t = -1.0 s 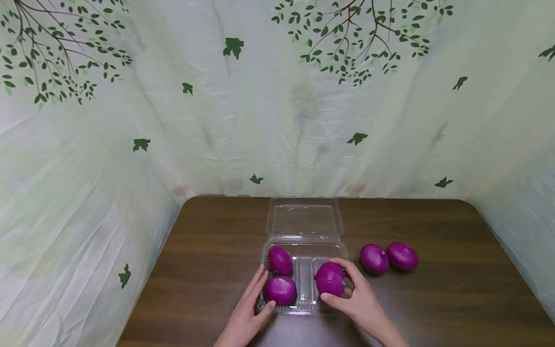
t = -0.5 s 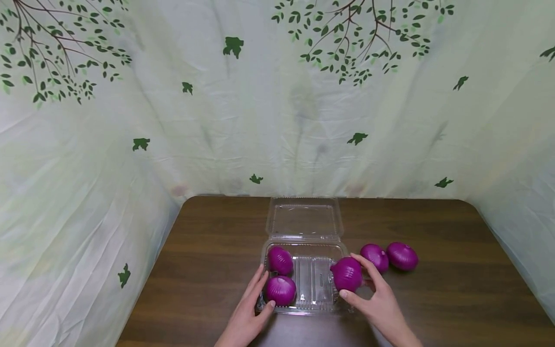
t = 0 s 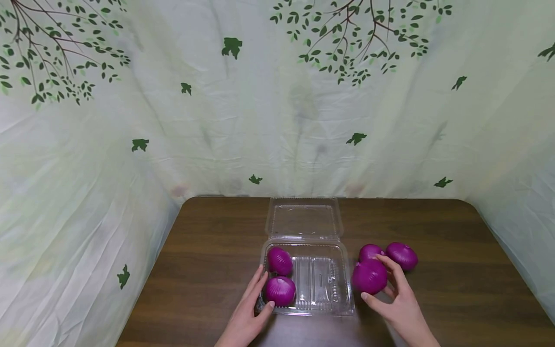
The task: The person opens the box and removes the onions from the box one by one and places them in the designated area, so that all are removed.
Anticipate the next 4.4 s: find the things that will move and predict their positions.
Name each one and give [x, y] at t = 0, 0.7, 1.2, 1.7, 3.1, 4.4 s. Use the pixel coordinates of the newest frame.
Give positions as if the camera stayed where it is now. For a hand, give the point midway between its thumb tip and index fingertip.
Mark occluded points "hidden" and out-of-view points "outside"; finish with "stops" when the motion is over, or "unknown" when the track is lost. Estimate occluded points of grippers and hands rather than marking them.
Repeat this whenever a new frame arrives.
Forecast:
purple onion: [369, 277] [400, 272] [427, 270] [436, 271] [434, 263] [430, 262]
right hand: [361, 273] [390, 270] [416, 266] [425, 269] [428, 261] [377, 268]

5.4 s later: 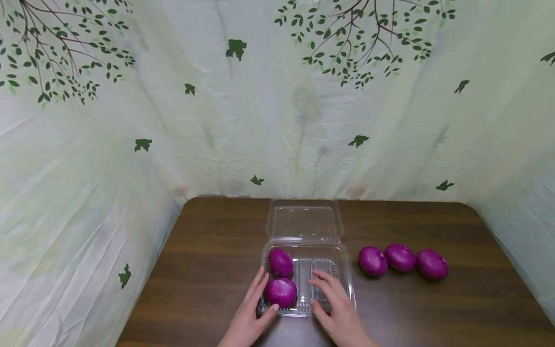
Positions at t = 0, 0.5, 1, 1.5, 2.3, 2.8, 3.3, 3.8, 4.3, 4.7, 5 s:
purple onion: [282, 293] [282, 293] [281, 293] [283, 291] [297, 284] [304, 283] [311, 282] [323, 281] [348, 282] [362, 286] [371, 290]
right hand: [301, 291] [281, 291] [272, 289] [274, 290] [289, 280] [297, 279] [302, 279] [314, 280] [338, 280] [355, 285] [364, 286]

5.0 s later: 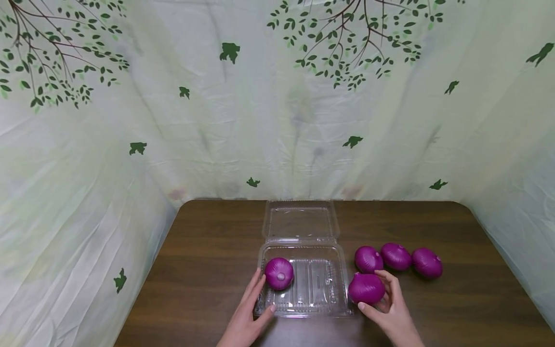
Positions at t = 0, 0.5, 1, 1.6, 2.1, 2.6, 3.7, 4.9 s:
purple onion: [367, 289] [376, 297] [378, 295] [375, 290] stops
right hand: [359, 286] [366, 296] [369, 296] [367, 291] [365, 286] [322, 287] [270, 273] [274, 277]

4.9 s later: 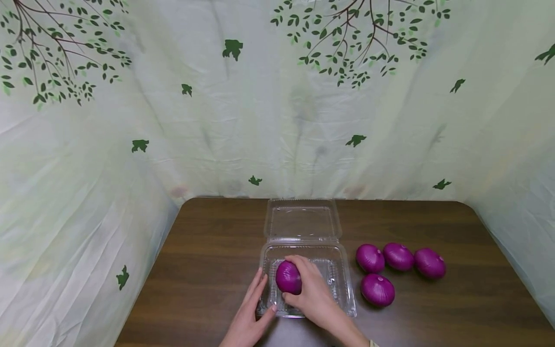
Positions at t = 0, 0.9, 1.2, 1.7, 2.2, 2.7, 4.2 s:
purple onion: [290, 277] [319, 291] [336, 293] [376, 289] [403, 297] [419, 298] [409, 290]
right hand: [276, 276] [307, 290] [326, 292] [366, 287] [390, 293] [407, 296] [403, 285]

